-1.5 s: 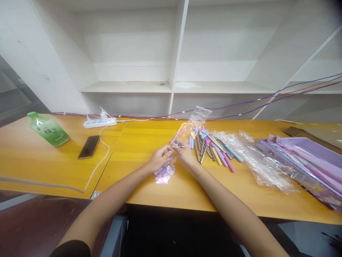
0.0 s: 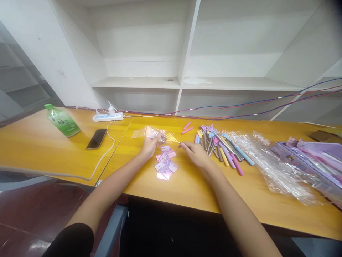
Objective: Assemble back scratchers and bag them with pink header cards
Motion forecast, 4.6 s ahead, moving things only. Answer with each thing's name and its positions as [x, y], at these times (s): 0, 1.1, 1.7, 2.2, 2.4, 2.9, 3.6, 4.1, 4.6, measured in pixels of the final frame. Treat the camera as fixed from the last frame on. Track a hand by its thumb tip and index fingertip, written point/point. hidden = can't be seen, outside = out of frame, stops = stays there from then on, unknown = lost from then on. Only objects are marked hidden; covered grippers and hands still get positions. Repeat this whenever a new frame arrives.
yellow back scratcher: [181, 144] [176, 148] [165, 139] [159, 137] [155, 135] [158, 131] [155, 131] [159, 131] [160, 134]
clear plastic bag: [148, 133] [158, 138] [149, 132] [143, 129] [146, 129] [154, 125] [153, 127] [156, 128] [156, 130]
left hand: [162, 134]/[161, 134] [175, 148]/[174, 145] [167, 142]/[163, 139] [168, 143]/[165, 139] [165, 142]/[163, 137] [176, 154]/[174, 146] [169, 140]/[169, 141] [174, 147]/[171, 145] [177, 154]/[175, 151]
right hand: [182, 144]/[178, 148] [175, 148]/[174, 144] [178, 145]/[177, 144] [175, 147]/[176, 145] [176, 147]/[173, 147] [174, 150]/[172, 147] [176, 152]/[171, 148] [173, 150]/[173, 151] [173, 149]/[176, 145]

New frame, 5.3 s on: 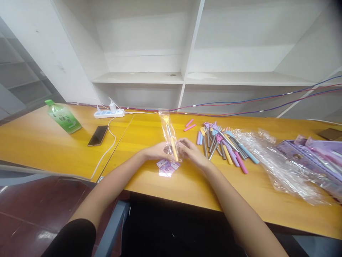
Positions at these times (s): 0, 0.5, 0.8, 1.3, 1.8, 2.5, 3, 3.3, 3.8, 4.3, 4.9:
yellow back scratcher: [170, 137] [179, 153] [169, 168] [167, 176] [167, 176] [169, 182] [167, 179] [164, 173] [161, 171] stops
clear plastic bag: [169, 135] [180, 150] [170, 166] [167, 174] [167, 175] [168, 180] [166, 178] [164, 172] [161, 176] stops
pink header card: hidden hidden hidden hidden hidden hidden hidden [175, 162] [174, 159] [175, 157] [173, 154]
left hand: [176, 161]/[179, 153] [178, 145]/[177, 146] [173, 139]/[170, 135] [172, 139]/[169, 136] [171, 142]/[173, 137] [166, 133]/[164, 133] [177, 147]/[176, 136] [171, 142]/[170, 130] [170, 143]/[169, 127] [174, 145]/[172, 128] [174, 146]/[172, 129]
right hand: [178, 143]/[177, 145] [180, 144]/[180, 147] [171, 159]/[170, 165] [168, 167]/[161, 166] [168, 167]/[162, 165] [167, 172]/[164, 172] [167, 168]/[167, 169] [177, 145]/[177, 151] [175, 161]/[176, 157] [175, 161]/[176, 156] [178, 157]/[176, 158]

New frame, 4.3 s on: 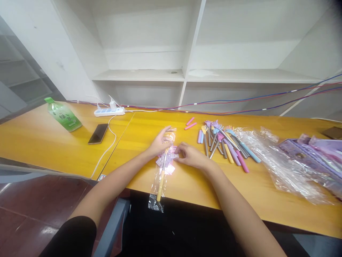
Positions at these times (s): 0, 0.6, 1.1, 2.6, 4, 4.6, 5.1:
yellow back scratcher: [163, 168] [162, 170] [162, 172] [160, 181] stops
clear plastic bag: [161, 173] [161, 175] [161, 176] [158, 182] stops
pink header card: [175, 156] [173, 153] [181, 152] [184, 143] [180, 144] stops
left hand: [174, 143]/[172, 126] [174, 144]/[172, 127] [174, 146]/[174, 129] [178, 153]/[183, 135] [180, 154]/[182, 134] stops
right hand: [175, 159]/[176, 154] [179, 155]/[177, 157] [185, 146]/[181, 150] [185, 139]/[185, 137] [182, 142]/[180, 137] [181, 141]/[183, 139] [182, 143]/[180, 138]

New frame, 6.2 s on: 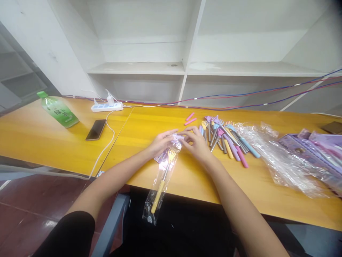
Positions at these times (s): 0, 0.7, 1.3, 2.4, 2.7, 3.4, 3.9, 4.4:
yellow back scratcher: [163, 180] [163, 184] [163, 185] [163, 185] [163, 185] [168, 174] [168, 175] [167, 178]
clear plastic bag: [162, 181] [161, 184] [161, 185] [161, 184] [162, 185] [167, 175] [167, 176] [166, 178]
pink header card: [176, 141] [173, 143] [171, 144] [171, 145] [171, 146] [177, 141] [175, 139] [175, 139]
left hand: [176, 138]/[178, 131] [174, 134]/[171, 136] [172, 133]/[169, 135] [173, 132]/[169, 135] [174, 133]/[170, 136] [181, 152]/[180, 140] [179, 140]/[178, 138] [178, 140]/[173, 141]
right hand: [180, 139]/[178, 135] [178, 142]/[175, 139] [178, 142]/[175, 138] [175, 145]/[178, 129] [174, 145]/[175, 136] [183, 137]/[181, 137] [180, 139]/[178, 139] [175, 142]/[180, 142]

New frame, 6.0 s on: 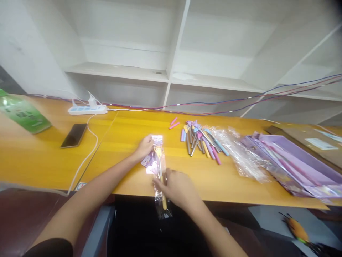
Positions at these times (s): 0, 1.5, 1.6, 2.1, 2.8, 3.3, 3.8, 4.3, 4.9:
yellow back scratcher: [161, 177] hidden hidden [280, 154] stops
clear plastic bag: [160, 177] [281, 156] stops
pink header card: [157, 141] [263, 132] stops
yellow claw on metal rod: [188, 138] [188, 138] [188, 138] [188, 133] [195, 136] [208, 137] [209, 138] [210, 140] [171, 139]
yellow handle grip: [206, 150] [206, 150] [206, 150] [206, 150] [206, 150] [206, 150] [207, 149] [209, 149] [164, 143]
blue handle grip: [184, 136] [184, 136] [184, 136] [184, 136] [184, 136] [166, 136] [176, 133] stops
purple handle grip: [182, 136] [182, 136] [182, 136] [182, 136] [182, 136] [164, 135] [173, 134] stops
left hand: [157, 140]/[157, 140] [158, 141]/[161, 141] [157, 144]/[161, 143] [159, 146]/[161, 146] [160, 147]/[163, 147] [157, 142]/[158, 137] [161, 144]/[163, 140] [160, 144]/[164, 143] [165, 144]/[162, 143]

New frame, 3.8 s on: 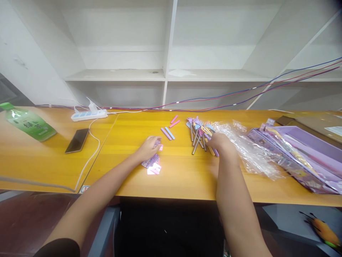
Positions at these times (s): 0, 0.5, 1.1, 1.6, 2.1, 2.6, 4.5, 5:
yellow claw on metal rod: [210, 135] [210, 137] [166, 139] [185, 130] [186, 129] [185, 129] [171, 142] [163, 145]
yellow handle grip: [209, 147] [210, 146] [159, 143] [158, 141] [158, 140] [156, 139] [150, 144] [141, 146]
left hand: [161, 144]/[163, 140] [160, 145]/[163, 143] [163, 144]/[161, 143] [158, 143]/[160, 144] [158, 143]/[160, 145] [157, 142]/[162, 139] [157, 143]/[157, 141] [157, 149]/[157, 148]

